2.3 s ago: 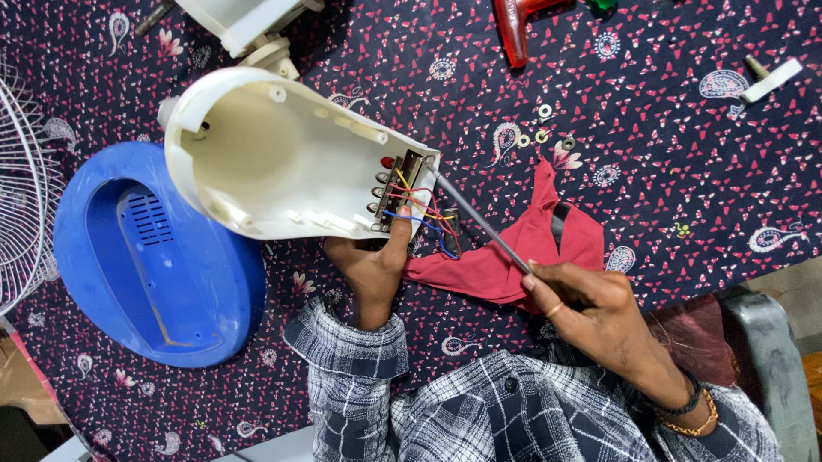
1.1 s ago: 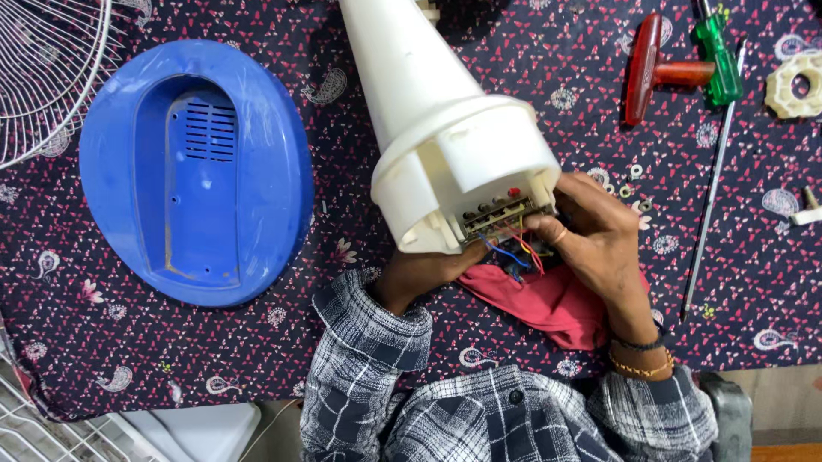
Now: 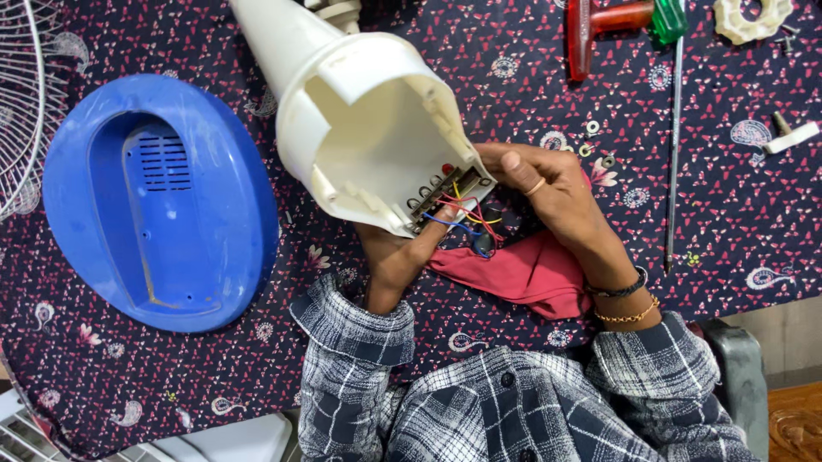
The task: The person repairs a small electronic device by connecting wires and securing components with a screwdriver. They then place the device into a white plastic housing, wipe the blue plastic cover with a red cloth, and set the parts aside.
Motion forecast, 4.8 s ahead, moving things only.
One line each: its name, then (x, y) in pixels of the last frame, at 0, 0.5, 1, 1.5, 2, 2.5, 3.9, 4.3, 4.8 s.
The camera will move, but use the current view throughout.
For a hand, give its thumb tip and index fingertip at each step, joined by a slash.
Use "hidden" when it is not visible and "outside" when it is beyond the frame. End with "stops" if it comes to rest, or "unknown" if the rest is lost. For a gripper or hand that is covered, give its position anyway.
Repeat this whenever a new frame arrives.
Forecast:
white plastic fan housing: (366, 122) (361, 120) (361, 121) (362, 119) (341, 132) (334, 128) (337, 112) (343, 110) (341, 105)
left hand: (453, 209)/(421, 168) (448, 208)/(430, 176) (447, 207)/(423, 168) (455, 205)/(438, 177) (445, 199)/(420, 171) (447, 189)/(426, 169) (444, 186)/(428, 176) stops
right hand: (502, 161)/(477, 148) (496, 188)/(478, 146) (490, 189)/(479, 149) (484, 190)/(481, 147) (504, 177)/(508, 157) (480, 201)/(491, 156) (476, 171)/(487, 147) (644, 163)/(650, 146) (637, 157)/(641, 143)

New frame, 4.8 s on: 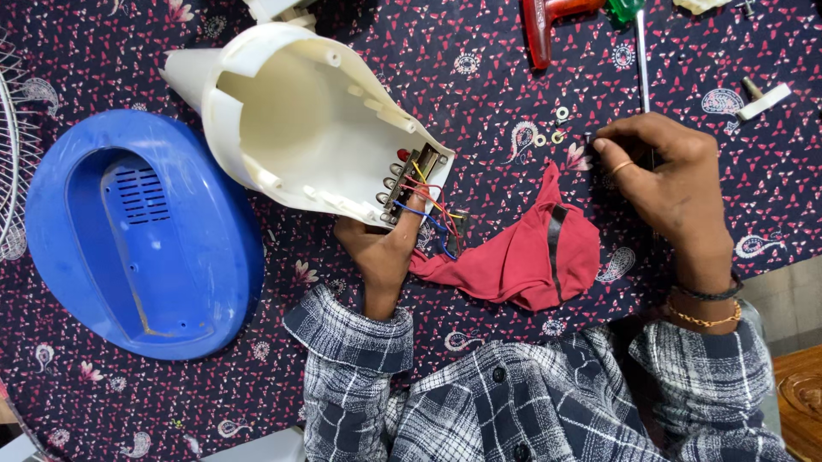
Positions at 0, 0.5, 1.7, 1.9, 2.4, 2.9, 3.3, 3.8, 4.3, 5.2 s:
white plastic fan housing: (306, 126) (306, 122) (303, 128) (305, 126) (301, 123) (286, 129) (188, 179) (129, 244) (248, 223) (221, 183)
small metal washer: (561, 113) (561, 113) (474, 158) (447, 162) (436, 157) (431, 180) (424, 214) (403, 317) hidden hidden
left hand: (418, 192)/(405, 185) (420, 193)/(408, 185) (418, 193)/(404, 183) (418, 194)/(402, 185) (414, 192)/(401, 185) (408, 199)/(393, 189) (372, 285)/(342, 231) (341, 394)/(304, 303) (430, 262)/(405, 230) (397, 206)/(371, 176)
right hand: (601, 144)/(603, 130) (598, 124)/(593, 111) (490, 164)/(482, 150) (463, 177)/(454, 162) (451, 167)/(443, 157) (458, 180)/(438, 162) (494, 245)/(419, 216) (488, 324)/(389, 289) (503, 186)/(448, 188) (460, 130)/(425, 137)

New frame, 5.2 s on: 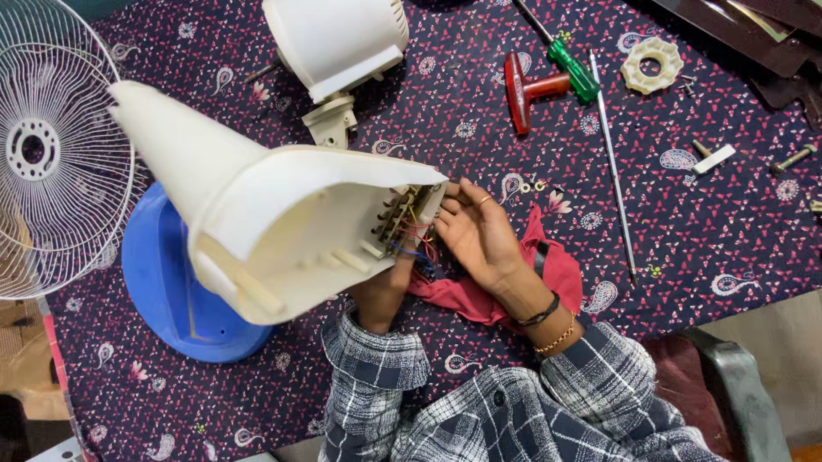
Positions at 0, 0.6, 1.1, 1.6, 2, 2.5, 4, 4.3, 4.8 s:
white plastic fan housing: (289, 212) (327, 178) (334, 174) (327, 182) stops
small metal screw: hidden hidden (515, 238) (489, 284) (486, 296) hidden (512, 291) (509, 289) (501, 295)
small metal washer: hidden (474, 211) (515, 238) hidden hidden hidden (512, 292) (509, 290) (501, 295)
left hand: (415, 236)/(397, 211) (406, 239)/(389, 220) (410, 257)/(360, 229) (487, 307)/(486, 282) (484, 309)/(484, 291) (484, 298)/(479, 290) (503, 300)/(501, 290) (499, 296)/(498, 287) (494, 299)/(494, 290)
right hand: (467, 183)/(440, 187) (472, 216)/(460, 192) (528, 232)/(505, 223) (509, 280)/(489, 251) (499, 299)/(481, 267) (524, 260)/(520, 233) (529, 286)/(519, 252) (525, 278)/(516, 252) (519, 285)/(513, 260)

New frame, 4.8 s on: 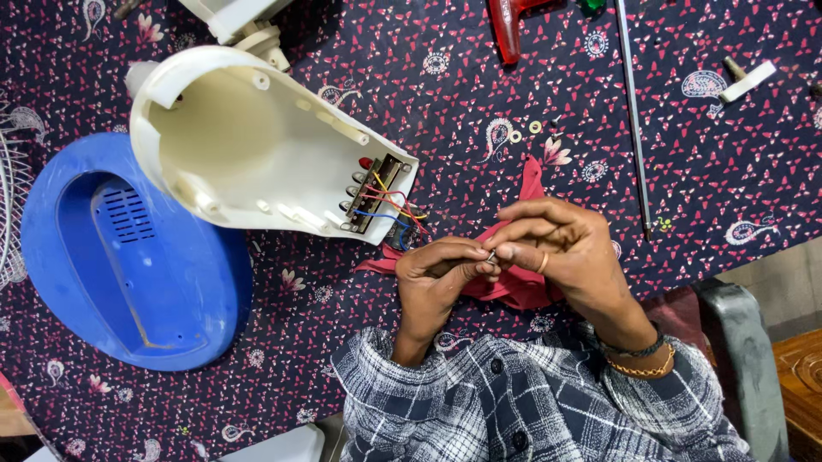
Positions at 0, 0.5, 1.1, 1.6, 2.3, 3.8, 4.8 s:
long metal screwdriver shaft: (633, 109) (633, 109) (633, 109) (633, 109) (633, 109) (682, 230) (611, 247)
small metal screw: (492, 258) (489, 257) (485, 260) (475, 263) (471, 269) (447, 249) (447, 252)
small metal washer: (492, 258) (489, 257) (485, 260) (479, 264) (471, 269) (447, 249) (445, 252)
left hand: (483, 263)/(484, 253) (478, 262)/(479, 251) (478, 262)/(475, 251) (471, 270)/(472, 260) (463, 270)/(470, 258) (436, 249)/(439, 239) (435, 252)/(438, 246)
right hand: (512, 246)/(504, 215) (509, 248)/(498, 215) (503, 259)/(499, 223) (496, 269)/(482, 249) (482, 272)/(480, 257) (671, 241)/(673, 217) (614, 251)/(616, 245)

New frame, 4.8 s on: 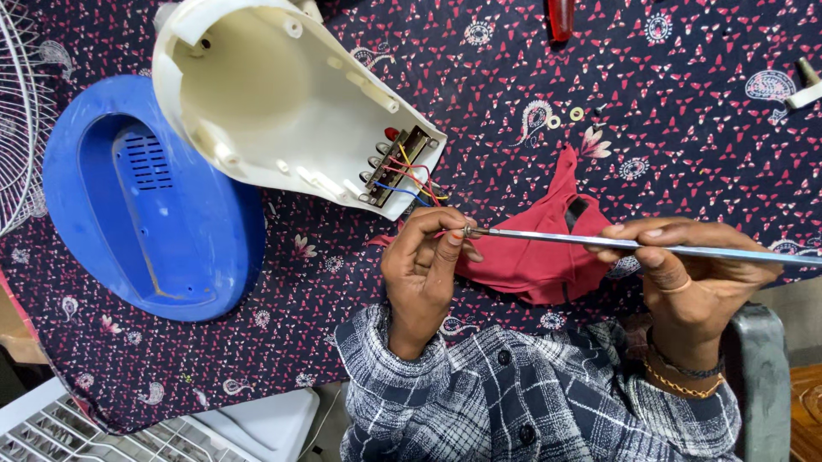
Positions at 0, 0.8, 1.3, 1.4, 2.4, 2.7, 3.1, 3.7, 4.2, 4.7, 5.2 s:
long metal screwdriver shaft: (649, 246) (616, 259) (579, 272) (573, 278) (555, 274) (551, 277) (540, 271) (543, 267) (565, 266) (563, 266) (577, 248)
small metal screw: (469, 231) (461, 182) (443, 160) (444, 158) (451, 153) (453, 168) (441, 158) (446, 156) (444, 156) (444, 153) (444, 146)
left hand: (457, 230)/(461, 223) (461, 206)/(458, 170) (456, 190)/(436, 145) (458, 188)/(434, 139) (462, 201)/(445, 131) (459, 211)/(443, 147) (458, 204)/(433, 142) (454, 194)/(436, 137) (416, 230)/(419, 206) (338, 251)/(342, 239) (497, 198)/(519, 170)
right hand: (649, 251)/(652, 246) (588, 249)/(586, 242) (540, 248)/(542, 237) (532, 247)/(534, 236) (523, 255)/(525, 242) (530, 268)/(527, 256) (519, 255)/(512, 245) (515, 249)/(514, 236) (526, 244)/(526, 230) (531, 231)/(539, 224) (535, 201)/(554, 219)

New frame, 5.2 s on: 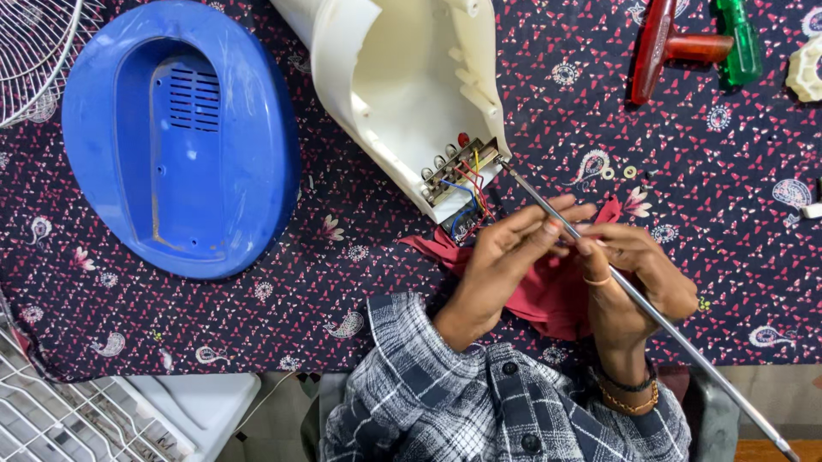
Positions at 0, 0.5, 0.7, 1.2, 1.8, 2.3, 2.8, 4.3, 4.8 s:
white plastic fan housing: (408, 87) (408, 87) (408, 87) (408, 87) (387, 77) (382, 74) (389, 66) (382, 55) (374, 39)
long metal screwdriver shaft: (627, 287) (607, 290) (601, 282) (621, 277) (669, 263) (648, 271) (628, 262) (638, 218) (622, 210)
small metal screw: (501, 160) (493, 149) (493, 149) (499, 141) (489, 154) (491, 153) (496, 145) (501, 137) (498, 127)
left hand: (552, 223)/(572, 201) (548, 216)/(553, 211) (553, 214)/(548, 212) (549, 227)/(562, 217) (414, 150)/(377, 105) (412, 160)/(362, 111) (419, 151)/(373, 108) (466, 162)/(399, 113) (454, 152)/(380, 100)
right hand: (584, 234)/(596, 254) (787, 375)/(739, 316) (683, 381)/(667, 312) (662, 350)/(657, 307) (708, 304)/(701, 275) (663, 292)/(661, 276) (654, 281)/(646, 260) (637, 247)/(649, 218) (613, 217)/(612, 220)

